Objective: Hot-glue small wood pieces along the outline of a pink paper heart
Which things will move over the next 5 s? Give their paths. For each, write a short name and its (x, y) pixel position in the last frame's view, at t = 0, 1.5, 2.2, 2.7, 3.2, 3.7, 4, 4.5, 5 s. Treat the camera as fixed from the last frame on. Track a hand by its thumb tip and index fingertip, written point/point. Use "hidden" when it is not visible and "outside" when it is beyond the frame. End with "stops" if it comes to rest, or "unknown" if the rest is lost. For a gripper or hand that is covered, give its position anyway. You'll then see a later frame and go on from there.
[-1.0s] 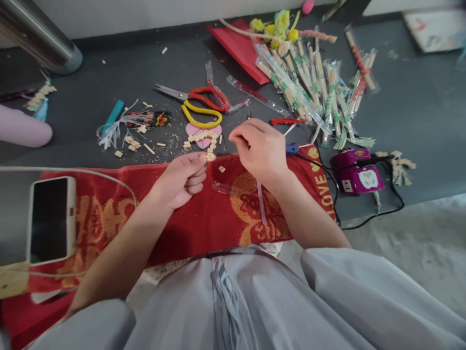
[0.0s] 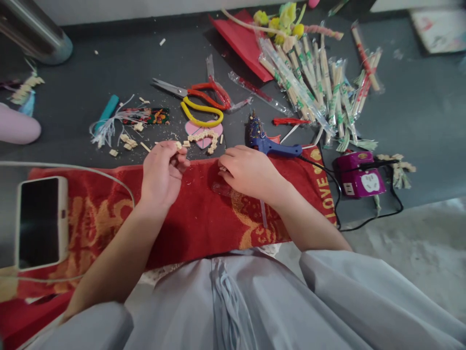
small square wood piece: (178, 146) (169, 148) (187, 150) (201, 158) (208, 149) (209, 154) stops
left hand: (178, 144)/(172, 148) (169, 144)/(166, 145) (190, 151)/(186, 148) (203, 161)/(204, 154) (212, 151)/(207, 146) (205, 157)/(208, 154) (205, 157)/(208, 155) (205, 155)/(208, 154) (204, 155)/(206, 151)
right hand: (223, 168)/(223, 169) (217, 142)/(211, 145) (220, 162)/(221, 163) (220, 160)/(219, 159) (213, 153)/(211, 152) (215, 156)/(214, 157) stops

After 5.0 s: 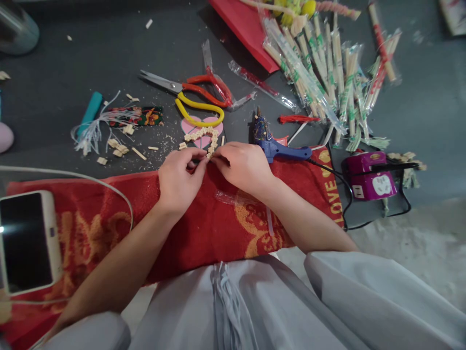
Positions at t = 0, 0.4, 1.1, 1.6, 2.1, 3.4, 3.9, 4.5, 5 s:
left hand: (204, 160)/(205, 155) (199, 166)/(204, 163) (197, 174)/(207, 174) stops

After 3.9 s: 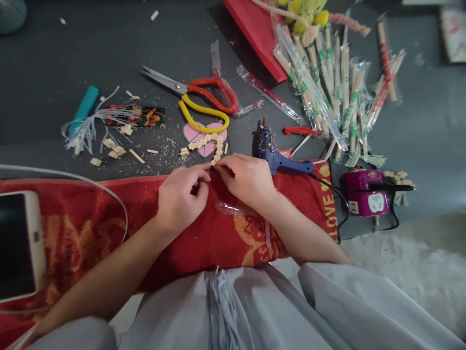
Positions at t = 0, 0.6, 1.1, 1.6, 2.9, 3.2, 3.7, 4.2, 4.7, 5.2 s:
left hand: (198, 181)/(207, 182) (197, 182)/(208, 183) (198, 182)/(208, 183) (198, 181)/(208, 182) (198, 196)/(201, 207) (194, 189)/(195, 200) (185, 172)/(191, 151) (190, 173)/(199, 155) (188, 172)/(192, 151) (188, 172)/(189, 148)
right hand: (220, 166)/(217, 170) (220, 166)/(218, 170) (220, 166)/(220, 170) (222, 165)/(213, 152) (222, 166)/(204, 150) (216, 170)/(201, 149) (217, 168)/(208, 149) (219, 164)/(208, 148) (215, 166)/(203, 148) (212, 164)/(201, 143)

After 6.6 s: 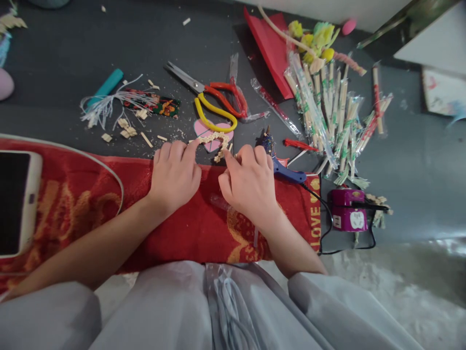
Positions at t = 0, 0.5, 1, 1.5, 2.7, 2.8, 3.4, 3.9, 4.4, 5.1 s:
left hand: (191, 162)/(197, 141) (193, 163)/(197, 141) (196, 165)/(204, 153) (209, 165)/(206, 159) (213, 164)/(210, 161) stops
right hand: (227, 169)/(224, 152) (225, 172)/(223, 159) (225, 171)/(226, 170) (221, 171)/(219, 165) stops

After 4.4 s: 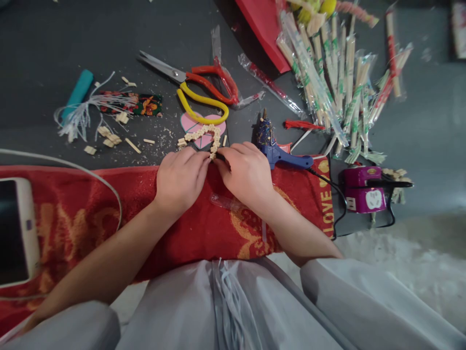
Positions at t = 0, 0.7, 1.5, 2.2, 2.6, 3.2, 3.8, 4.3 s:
left hand: (207, 159)/(208, 157) (209, 161)/(209, 158) (200, 165)/(206, 158) stops
right hand: (220, 157)/(217, 158) (221, 159)/(217, 161) (224, 167)/(223, 176) (228, 171)/(222, 149) (227, 171)/(220, 146) (226, 171)/(219, 147) (225, 171)/(218, 150) (225, 171)/(217, 150)

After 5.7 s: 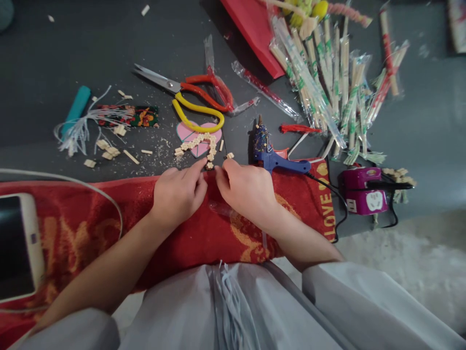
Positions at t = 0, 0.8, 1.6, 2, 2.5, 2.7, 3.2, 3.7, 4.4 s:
left hand: (200, 175)/(204, 161) (199, 176)/(201, 175) (196, 177)/(198, 179) (198, 177)/(198, 183) (198, 176)/(198, 184) (198, 176)/(196, 183) (198, 177)/(197, 183) (199, 176)/(202, 171) (200, 175)/(203, 169)
right hand: (222, 168)/(226, 174) (220, 178)/(225, 186) (221, 179)/(224, 186) (220, 178)/(225, 187) (220, 179)/(224, 186) (221, 179)/(224, 186) (221, 179)/(224, 186) (219, 175)/(221, 169) (219, 177)/(218, 168)

